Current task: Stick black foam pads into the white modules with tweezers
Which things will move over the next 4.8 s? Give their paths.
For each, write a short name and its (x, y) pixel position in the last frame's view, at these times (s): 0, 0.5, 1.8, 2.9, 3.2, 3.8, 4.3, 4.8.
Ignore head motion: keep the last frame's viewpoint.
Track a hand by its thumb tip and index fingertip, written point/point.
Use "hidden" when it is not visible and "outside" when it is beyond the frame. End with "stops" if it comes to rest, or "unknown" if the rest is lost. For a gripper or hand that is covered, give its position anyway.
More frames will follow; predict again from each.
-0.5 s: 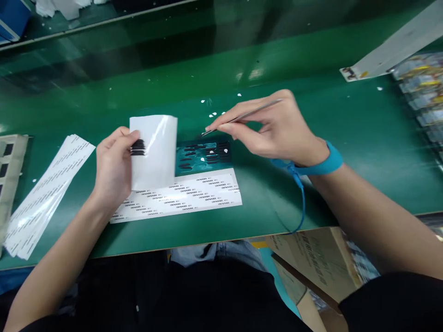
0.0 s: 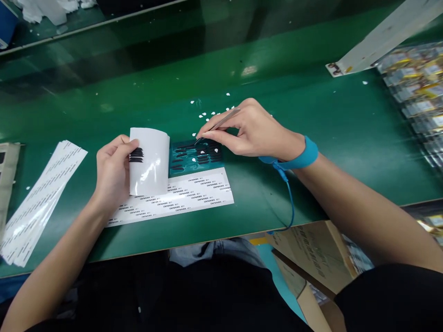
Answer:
metal tweezers: (219, 125) (218, 123) (228, 109) (214, 159) (211, 162) (213, 187) (223, 128) (211, 148)
glossy white backing sheet: (150, 161) (152, 163) (167, 172) (171, 170) (170, 170) (173, 164) (112, 137) (128, 139)
left hand: (138, 143)/(129, 154) (141, 145)/(132, 156) (159, 152)/(147, 163) (160, 147)/(156, 162) (162, 148)/(156, 166) (172, 166)/(176, 161) (109, 133)/(102, 133) (120, 135)/(117, 137)
right hand: (201, 138)/(207, 149) (200, 138)/(211, 149) (211, 126)/(231, 141) (187, 161)/(168, 166) (187, 162)/(167, 168) (195, 176)/(175, 181) (200, 137)/(195, 145) (195, 156)/(192, 160)

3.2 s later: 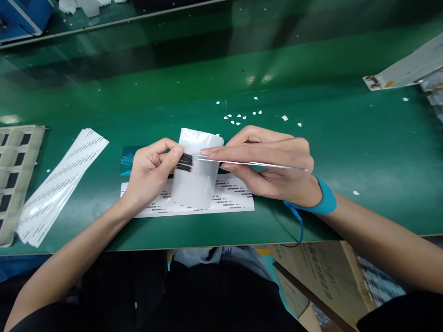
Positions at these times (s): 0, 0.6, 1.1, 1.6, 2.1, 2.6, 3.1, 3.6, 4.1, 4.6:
metal tweezers: (249, 164) (248, 190) (264, 130) (239, 150) (237, 150) (254, 129) (261, 164) (287, 150) (248, 164) (239, 168)
glossy white backing sheet: (197, 168) (201, 162) (142, 128) (155, 132) (158, 135) (172, 142) (196, 162) (190, 158) (156, 140) (171, 143)
left hand: (193, 144)/(181, 163) (201, 163)/(203, 159) (139, 124)/(134, 123) (149, 127)/(145, 129) (153, 129)/(154, 125) (173, 133)/(166, 130) (199, 166)/(180, 164) (194, 152)/(181, 157) (148, 130)/(150, 129) (167, 135)/(156, 144)
right hand: (219, 162)/(201, 165) (226, 177)/(205, 179) (236, 136)/(228, 145) (223, 156)/(215, 161) (221, 156)/(222, 163) (230, 138)/(240, 160) (227, 163)/(207, 166) (243, 142)/(223, 150) (228, 166)/(215, 166) (225, 169)/(215, 166)

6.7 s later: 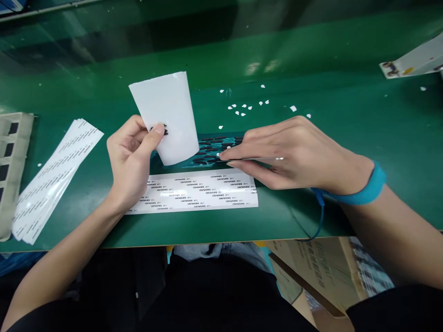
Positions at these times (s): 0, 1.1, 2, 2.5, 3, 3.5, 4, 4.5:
metal tweezers: (252, 158) (291, 167) (231, 147) (234, 141) (233, 144) (238, 134) (241, 131) (253, 133)
glossy white backing sheet: (167, 117) (202, 153) (150, 109) (159, 117) (161, 120) (196, 152) (198, 147) (184, 126)
left hand: (171, 122)/(164, 132) (206, 158)/(191, 169) (147, 105)/(150, 119) (154, 107)/(156, 135) (151, 109)/(156, 137) (189, 168)/(178, 181) (191, 156)/(180, 174) (174, 147)/(176, 165)
right hand: (234, 160)/(219, 162) (245, 155)/(215, 167) (212, 153)/(202, 149) (218, 148)/(213, 162) (217, 148)/(205, 155) (214, 141)/(223, 165) (216, 139)/(223, 162) (226, 136)/(211, 145)

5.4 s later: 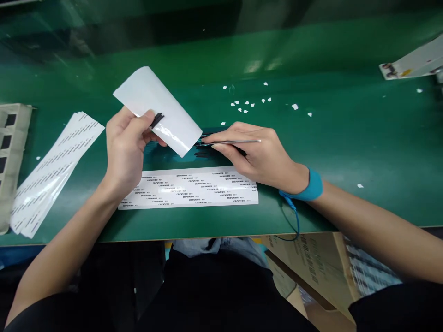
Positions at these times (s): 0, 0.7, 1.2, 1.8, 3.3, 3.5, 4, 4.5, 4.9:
metal tweezers: (230, 143) (234, 129) (232, 133) (266, 104) (279, 132) (238, 141) (230, 145) stops
glossy white backing sheet: (158, 110) (180, 112) (181, 111) (186, 115) (96, 67) (116, 86) (170, 115) (183, 124) (184, 124)
left hand: (159, 111)/(157, 117) (182, 121)/(167, 145) (176, 129)/(164, 149) (184, 128)/(169, 150) (123, 81)/(107, 82) (122, 77)/(117, 85) (175, 116)/(168, 131) (183, 125)/(170, 142) (185, 125)/(173, 141)
right hand: (214, 146)/(201, 142) (214, 135)/(226, 159) (215, 138)/(212, 155) (247, 104)/(232, 130) (242, 132)/(218, 122) (218, 147)/(205, 155) (214, 150)/(200, 151) stops

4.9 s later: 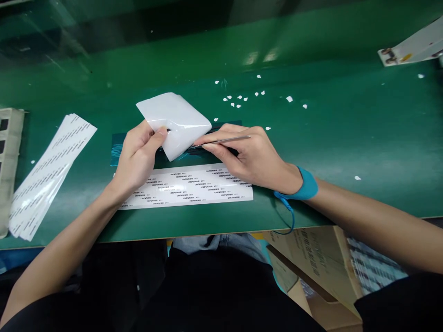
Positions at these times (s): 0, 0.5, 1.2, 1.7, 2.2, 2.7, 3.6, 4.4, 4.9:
metal tweezers: (221, 141) (257, 107) (254, 155) (230, 138) (213, 142) (216, 139) (293, 89) hidden hidden
glossy white backing sheet: (174, 123) (175, 119) (187, 138) (96, 65) (165, 112) (169, 96) (115, 34) (219, 0) outside
left hand: (174, 124)/(164, 140) (177, 125)/(169, 140) (194, 140)/(178, 151) (122, 78)/(108, 99) (160, 127)/(167, 122) (184, 133)/(180, 120) (136, 71)/(142, 51) (205, 160)/(220, 135) (207, 164)/(215, 157)
right hand: (204, 147)/(193, 151) (232, 112)/(214, 129) (224, 151)/(195, 151) (212, 136)/(200, 131) (201, 139)/(190, 138) (201, 139)/(191, 136) (263, 82)/(237, 85) unknown

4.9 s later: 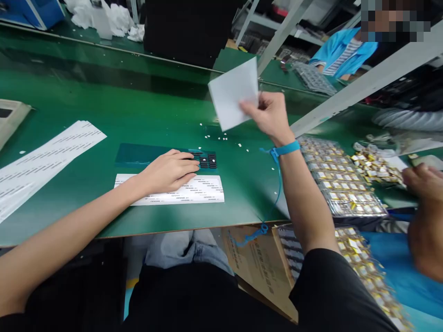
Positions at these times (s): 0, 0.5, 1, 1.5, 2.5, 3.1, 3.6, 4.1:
glossy white backing sheet: (234, 94) (243, 154) (242, 108) (266, 161) (219, 122) (210, 126) (221, 134) (234, 100)
right hand: (232, 107)/(247, 118) (267, 167)/(244, 157) (241, 122)/(245, 112) (286, 172)/(261, 163) (226, 132)/(215, 130) (229, 131)/(206, 128) (238, 131)/(223, 127) (238, 116)/(230, 103)

